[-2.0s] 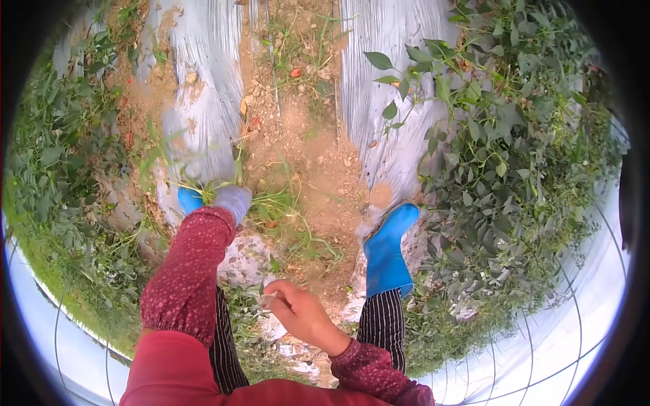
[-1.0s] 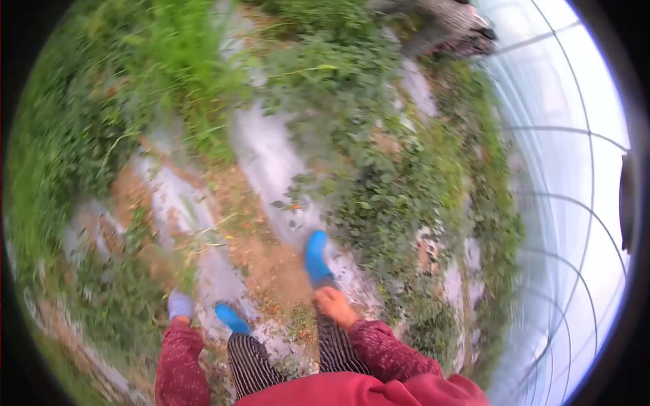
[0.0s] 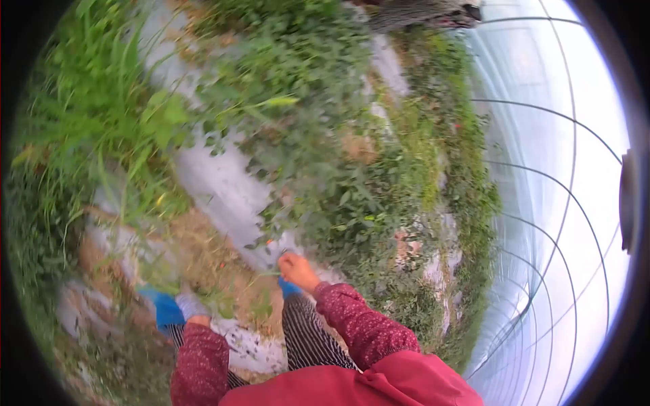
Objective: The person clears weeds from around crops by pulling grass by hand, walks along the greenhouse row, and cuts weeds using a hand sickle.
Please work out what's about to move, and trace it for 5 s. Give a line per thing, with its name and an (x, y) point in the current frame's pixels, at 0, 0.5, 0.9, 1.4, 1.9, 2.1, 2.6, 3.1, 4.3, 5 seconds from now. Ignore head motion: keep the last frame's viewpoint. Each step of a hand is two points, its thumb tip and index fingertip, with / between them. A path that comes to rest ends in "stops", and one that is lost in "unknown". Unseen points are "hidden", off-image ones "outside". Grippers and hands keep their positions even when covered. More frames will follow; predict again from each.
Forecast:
wooden-handled sickle: (105, 217) (105, 217) (111, 217) (105, 234) (97, 234) (82, 231) (78, 158) (177, 77) (275, 97) (248, 94)
bunch of thin leafy weeds: (168, 276) (159, 306) (164, 304) (150, 301) (142, 278) (157, 257) (162, 249) (161, 204) hidden hidden
left hand: (184, 278)/(186, 277) (164, 298)/(168, 299) (163, 298)/(168, 299) (145, 294)/(149, 295) (139, 283)/(140, 279) (154, 277)/(155, 272) (160, 268)/(163, 268) (174, 219)/(173, 221) unknown
right hand: (280, 262)/(279, 264) (157, 242)/(157, 238) (150, 244)/(148, 231) (130, 258)/(133, 257) (155, 262)/(160, 261) (161, 281)/(167, 276) (137, 212)/(139, 211) (161, 140)/(163, 141) (235, 90)/(235, 91) (233, 84)/(234, 85)

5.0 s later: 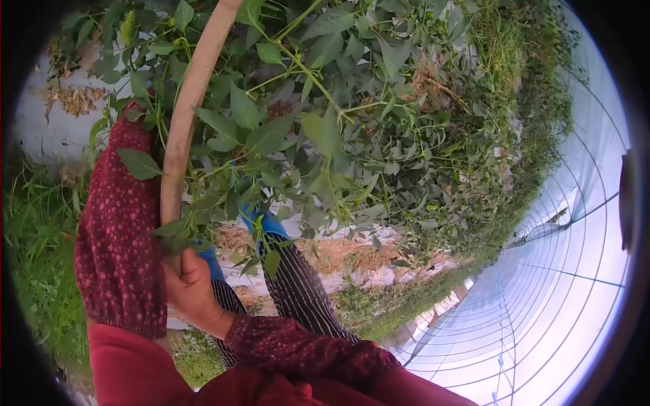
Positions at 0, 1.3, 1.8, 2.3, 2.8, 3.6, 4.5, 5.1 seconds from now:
wooden-handled sickle: (193, 89) (135, 160) (99, 194) (96, 208) (96, 205) (119, 230) (104, 230) (108, 231)
bunch of thin leafy weeds: hidden (139, 181) (132, 253) (139, 225) (152, 232) (117, 266) stops
long grass clump with soil-covered roots: hidden hidden hidden (59, 284) (59, 284) (59, 284) (95, 250) (91, 240)
right hand: (156, 262)/(155, 246) (147, 286)/(150, 284) (146, 285)/(150, 284) (148, 289)/(150, 287) (146, 289)/(148, 286) (159, 292)/(164, 284) (152, 306)/(152, 299) (148, 294)/(150, 288)

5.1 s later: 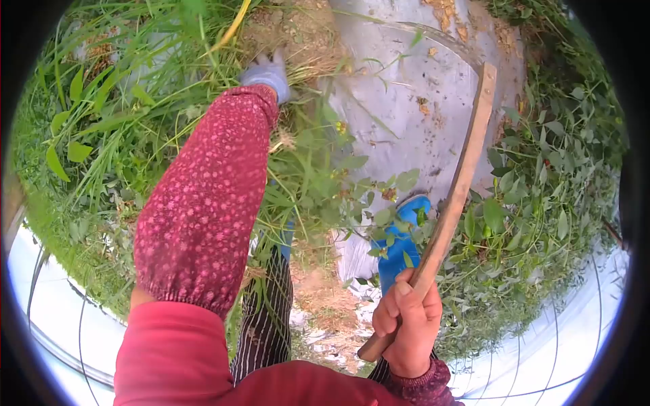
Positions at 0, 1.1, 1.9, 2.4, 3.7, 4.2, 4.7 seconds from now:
wooden-handled sickle: (465, 173) (455, 167) (440, 162) (465, 191) (412, 68) (371, 122) (370, 146)
long grass clump with soil-covered roots: (269, 61) (247, 100) (244, 91) (282, 175) (240, 169) (240, 155) (237, 154)
left hand: (291, 90)/(276, 53) (261, 102)/(260, 101) (250, 94)/(245, 95) (303, 158)/(291, 157) (262, 149)/(259, 150) (254, 137)/(253, 141) (250, 133)/(250, 135)
right hand: (405, 288)/(403, 279) (397, 299)/(396, 290) (394, 295)/(390, 286) (406, 303)/(407, 298) (397, 238)/(399, 248) (386, 246)/(384, 256) (382, 258)/(386, 273)

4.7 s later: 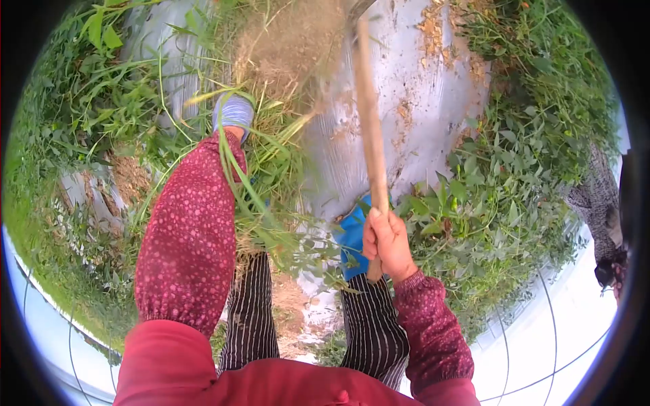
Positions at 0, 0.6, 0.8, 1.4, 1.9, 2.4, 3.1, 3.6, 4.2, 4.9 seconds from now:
wooden-handled sickle: (369, 117) (415, 132) (390, 129) (397, 135) (464, 112) (433, 102) (372, 145) (335, 135) (332, 103) (216, 31)
long grass clump with soil-covered roots: (254, 101) (299, 170) (287, 132) (284, 134) (313, 131) (302, 146) (271, 157) (260, 140) (171, 193) (142, 223)
left hand: (249, 101)/(246, 103) (319, 166)/(312, 160) (285, 122)/(274, 113) (277, 136)/(274, 136) (307, 122)/(301, 121) (308, 137)/(305, 136) (269, 157)/(265, 159) (252, 147)/(250, 147) (143, 202)/(159, 197) (139, 244)/(138, 245)
right hand: (369, 213)/(370, 229) (405, 225)/(405, 239) (390, 219)/(391, 229) (390, 218)/(391, 228) (418, 217)/(413, 232) (404, 215)/(404, 230) (381, 230)/(384, 244) (361, 229)/(366, 243) (351, 251)/(358, 274) (250, 182)/(262, 209)

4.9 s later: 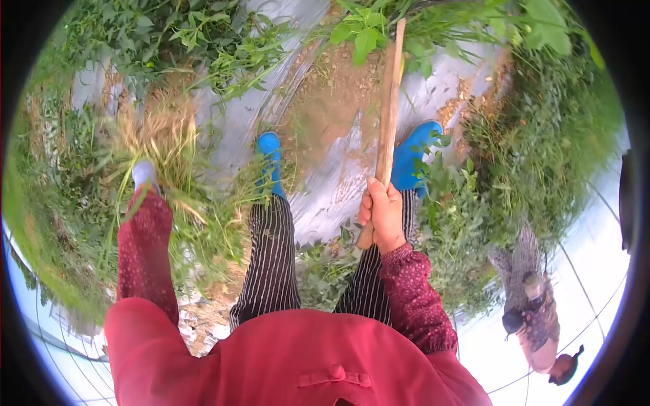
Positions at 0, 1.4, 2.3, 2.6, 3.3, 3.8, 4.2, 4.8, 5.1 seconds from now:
wooden-handled sickle: (389, 107) (401, 78) (398, 89) (401, 74) (404, 70) (410, 60) (435, 17) outside outside
long grass clump with soil-covered roots: (162, 152) (201, 109) stops
small handful of grass stems: hidden hidden (309, 123) hidden hidden hidden (275, 23) outside outside
left hand: (150, 171)/(148, 171) (333, 79)/(330, 72) (309, 134)/(301, 122) (311, 134)/(308, 135) (308, 115)/(305, 118) (309, 46)/(309, 39) (293, 38)/(291, 27) (174, 10)/outside (193, 11)/outside
right hand: (372, 180)/(372, 192) (388, 138)/(388, 152) (389, 137)/(391, 152) (390, 136)/(393, 151) (391, 132)/(395, 144) (395, 125)/(399, 135) (420, 92)/(425, 106) (386, 65)/(390, 74) (367, 10)/(371, 19)

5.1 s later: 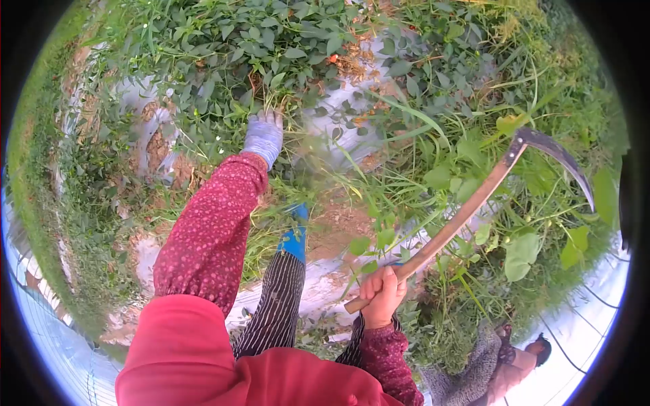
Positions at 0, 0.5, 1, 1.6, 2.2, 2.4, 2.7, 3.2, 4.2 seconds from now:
wooden-handled sickle: (477, 200) (398, 137) (379, 130) (378, 133) (381, 128) (383, 126) (379, 121) (377, 120) (368, 110)
small handful of grass stems: (276, 110) (279, 120) (299, 124) (293, 127) (187, 59) (166, 68) (258, 23) hidden hidden
left hand: (269, 130)/(276, 109) (251, 130)/(268, 115) (289, 127)/(292, 119) (289, 133)/(288, 122) (179, 56)/(185, 48) (173, 83)/(177, 75) (261, 25)/(265, 28) (280, 18)/(276, 16) (306, 86)/(307, 82)
right hand: (389, 269)/(388, 275) (340, 203)/(338, 210) (335, 188)/(336, 197) (339, 188)/(337, 195) (341, 189)/(341, 196) (341, 189)/(341, 195) (338, 187)/(337, 193) (337, 185)/(335, 191) (333, 176)/(335, 183)

